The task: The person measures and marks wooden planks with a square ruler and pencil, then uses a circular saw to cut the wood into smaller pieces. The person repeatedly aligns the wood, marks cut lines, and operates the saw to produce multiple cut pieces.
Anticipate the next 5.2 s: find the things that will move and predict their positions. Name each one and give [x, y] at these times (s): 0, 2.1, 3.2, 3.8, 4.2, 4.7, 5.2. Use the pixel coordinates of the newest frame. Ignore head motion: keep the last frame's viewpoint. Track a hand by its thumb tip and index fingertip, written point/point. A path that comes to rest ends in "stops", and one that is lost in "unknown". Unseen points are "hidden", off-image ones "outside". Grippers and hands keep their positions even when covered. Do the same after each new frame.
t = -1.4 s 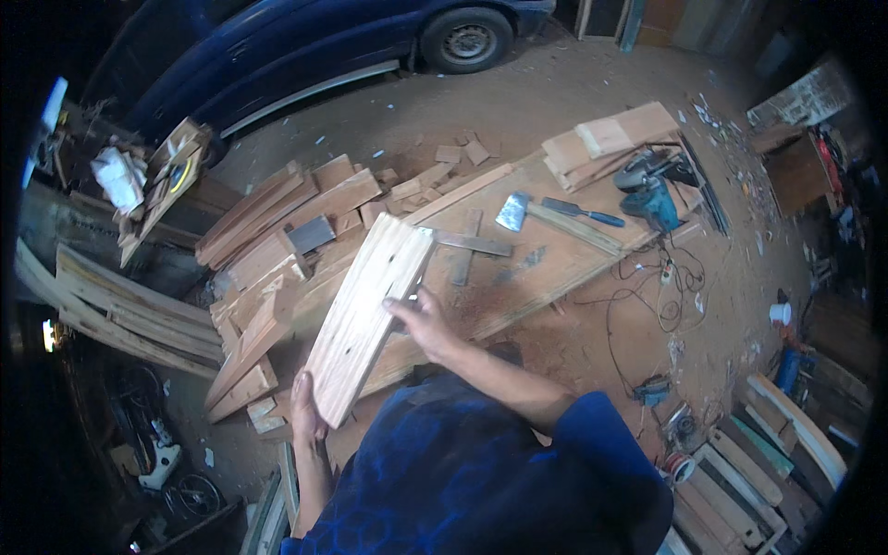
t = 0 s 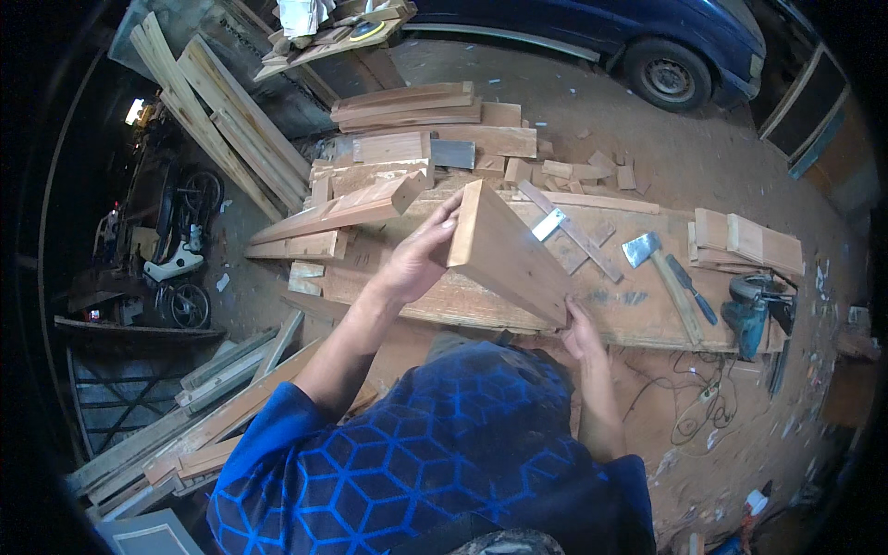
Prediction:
short pale wooden plank: [511, 257] [514, 312] [497, 314] [497, 314] [501, 313] [535, 263] [556, 322]
metal try square with red-labelled handle: [549, 225] [549, 225] [516, 303] [488, 248] [458, 214] stops
wooden cross-shaped saw guide: [574, 234] [574, 234] [574, 234] [574, 234] [591, 249] [640, 375] [551, 336]
dark pencil: hidden hidden [516, 360] [584, 277] [600, 257] [598, 430] [523, 379]
left hand: [448, 216]/[467, 193] [499, 337]/[524, 300] [516, 312]/[507, 302] [475, 282]/[483, 257] [477, 333]/[506, 303] [526, 285]/[546, 248] [529, 324]/[558, 300]
right hand: [568, 299]/[558, 292] [785, 474]/[806, 447] [497, 347]/[499, 348] [577, 288]/[594, 284] [606, 279]/[616, 266] [587, 412]/[600, 418] [514, 374]/[530, 379]

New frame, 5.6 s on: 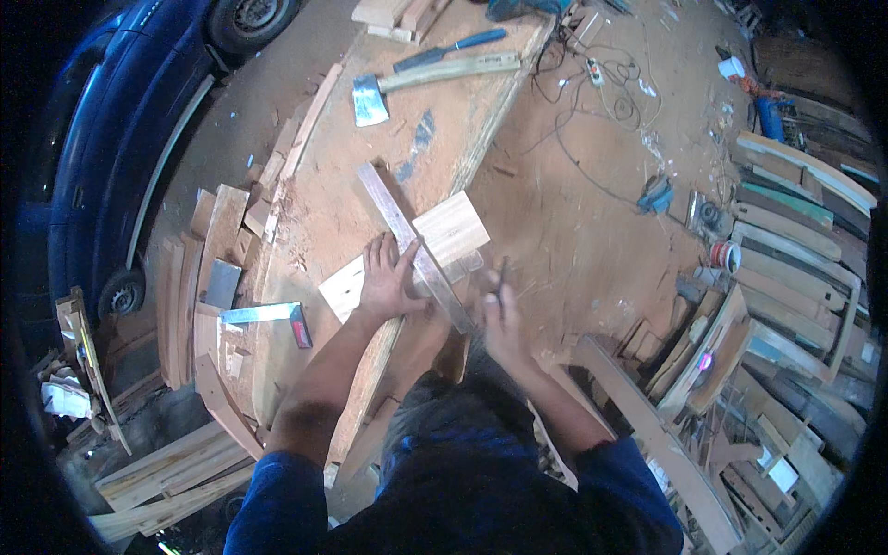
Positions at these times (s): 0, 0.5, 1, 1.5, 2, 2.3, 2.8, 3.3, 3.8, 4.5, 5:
short pale wooden plank: [407, 255] [410, 179] [417, 175] [382, 124] [382, 124] [382, 124] [382, 124] [382, 124] [382, 124] [382, 124] [396, 112]
wooden cross-shaped saw guide: [422, 261] [427, 178] [422, 172] [370, 60] [370, 60] [370, 60] [370, 60] [370, 60] [370, 60] [370, 60] [404, 73]
teal circular saw: [534, 6] [534, 6] [534, 6] outside outside outside outside outside outside outside outside
left hand: [421, 304]/[416, 240] [442, 242]/[417, 180] [447, 251]/[413, 197] [450, 23]/[429, 20] outside outside outside outside outside [354, 259]/[358, 265] [448, 231]/[397, 183]

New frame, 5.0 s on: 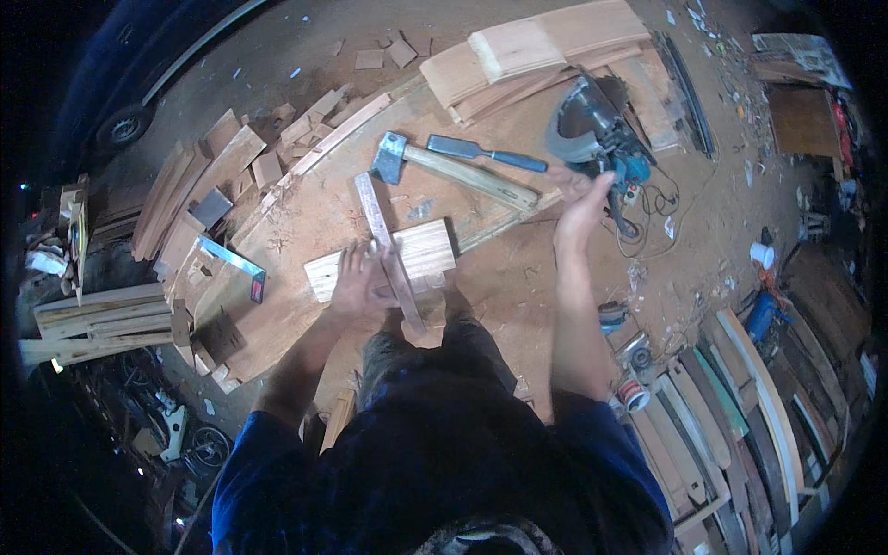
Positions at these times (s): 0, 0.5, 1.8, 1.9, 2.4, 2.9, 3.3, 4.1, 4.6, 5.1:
short pale wooden plank: [380, 261] [409, 271] [371, 328] [372, 327] [380, 330] [381, 329] [385, 321] [356, 330] [357, 337] [357, 337]
wooden cross-shaped saw guide: [391, 261] [414, 282] [394, 319] [394, 316] [397, 315] [398, 309] [403, 293] [404, 265] [404, 263] [404, 256]
teal circular saw: [599, 136] [617, 134] [430, 372] [421, 364] [417, 356] [419, 350] [420, 342] [429, 334] [430, 332] [430, 326]
left hand: [396, 301]/[378, 245] [392, 306]/[396, 242] [386, 315]/[401, 269] [386, 316]/[400, 269] [381, 315]/[400, 272] [383, 315]/[400, 272] [382, 306]/[399, 270] [378, 289]/[391, 266] [378, 303]/[386, 268] [375, 307]/[387, 274]
right hand: [584, 169]/[559, 169] [597, 175]/[596, 173] [408, 400]/[426, 388] [399, 393]/[418, 380] [387, 387]/[410, 373] [386, 381]/[409, 366] [387, 375]/[407, 359] [372, 355]/[397, 335] [373, 352]/[397, 329] [376, 344]/[401, 319]

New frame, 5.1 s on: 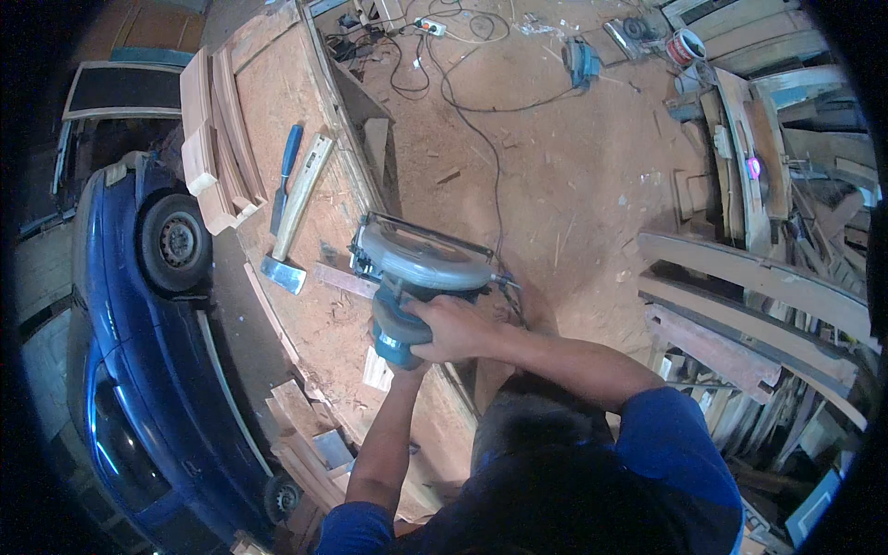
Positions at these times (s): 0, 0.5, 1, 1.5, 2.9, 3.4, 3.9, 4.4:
short pale wooden plank: [377, 368] [381, 368] [408, 317] [413, 318] [343, 357] [375, 395] [383, 405] [396, 422]
wooden cross-shaped saw guide: [350, 283] [353, 279] [418, 287] [425, 294] [448, 221] [291, 248] stops
teal circular saw: [419, 275] [403, 274] [277, 110] [255, 117] stops
left hand: [435, 333]/[401, 308] [450, 339]/[411, 304] [455, 337]/[406, 296] [457, 340]/[414, 300] [371, 356]/[335, 356] [378, 431]/[381, 398] [334, 420]/[352, 400] [331, 450]/[325, 433]
right hand: [418, 350]/[410, 307] [412, 338]/[403, 298] [291, 152]/[284, 126] [286, 186]/[284, 181] [514, 272]/[499, 245] [316, 293]/[309, 270] [363, 391]/[353, 368] [374, 400]/[367, 380]

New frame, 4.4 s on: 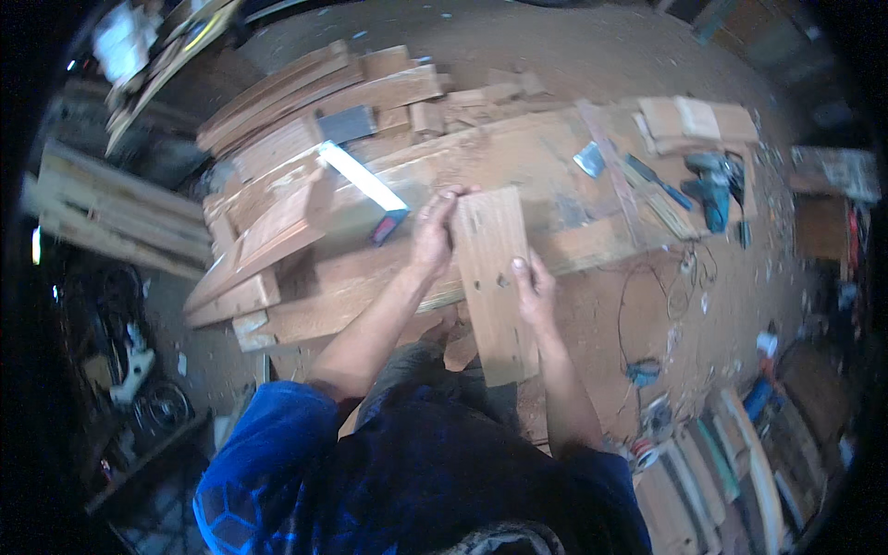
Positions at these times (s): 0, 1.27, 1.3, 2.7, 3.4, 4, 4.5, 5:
short pale wooden plank: [497, 284] [493, 231] stops
metal try square with red-labelled handle: [375, 189] [393, 202] [393, 202] [519, 223] [516, 221] [518, 222] [514, 223] [509, 221]
left hand: [452, 194]/[469, 187] [389, 240]/[377, 228] [389, 239]/[376, 226] [446, 215]/[439, 212] [444, 214]/[438, 211] [447, 213]/[441, 205] [446, 214]/[439, 209] [442, 214]/[436, 211]
right hand: [517, 262]/[519, 245] [495, 215]/[497, 201] [495, 213]/[497, 198] [549, 243]/[575, 229] [552, 243]/[572, 227] [603, 214]/[596, 173] [549, 230]/[547, 206] [524, 215]/[525, 203]

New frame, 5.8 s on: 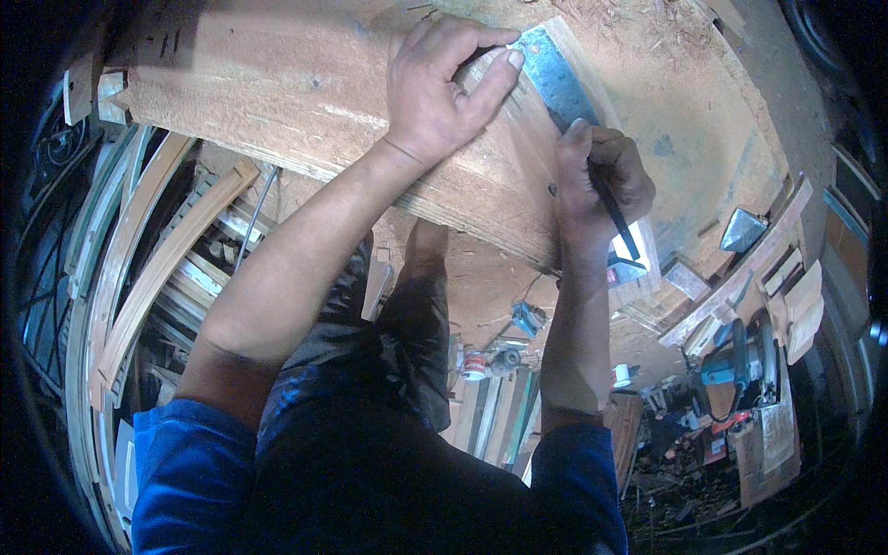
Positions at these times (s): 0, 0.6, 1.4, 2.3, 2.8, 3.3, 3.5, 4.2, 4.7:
short pale wooden plank: [558, 150] [551, 147] [554, 150] [583, 200] [575, 154] [571, 148] [570, 147] stops
metal try square with red-labelled handle: [569, 104] [567, 100] [569, 98] [581, 179] [542, 130] [531, 121] [528, 120] [526, 120] [508, 128]
dark pencil: [610, 208] [594, 187] [604, 190] [648, 137] [667, 113] [675, 98] [678, 94] [718, 56] [544, 84]
left hand: [516, 60]/[510, 45] [515, 58]/[511, 37] [511, 56]/[508, 41] [409, 309]/[396, 302] [701, 213]/[661, 134] [672, 165]/[626, 99] [674, 162]/[624, 97] stops
right hand: [569, 125]/[573, 140] [563, 122]/[570, 148] [577, 137]/[579, 150] [653, 220]/[684, 187] [642, 130]/[640, 107] [648, 112]/[642, 105] [649, 109]/[643, 100] [705, 29]/[683, 45] [547, 108]/[526, 90]

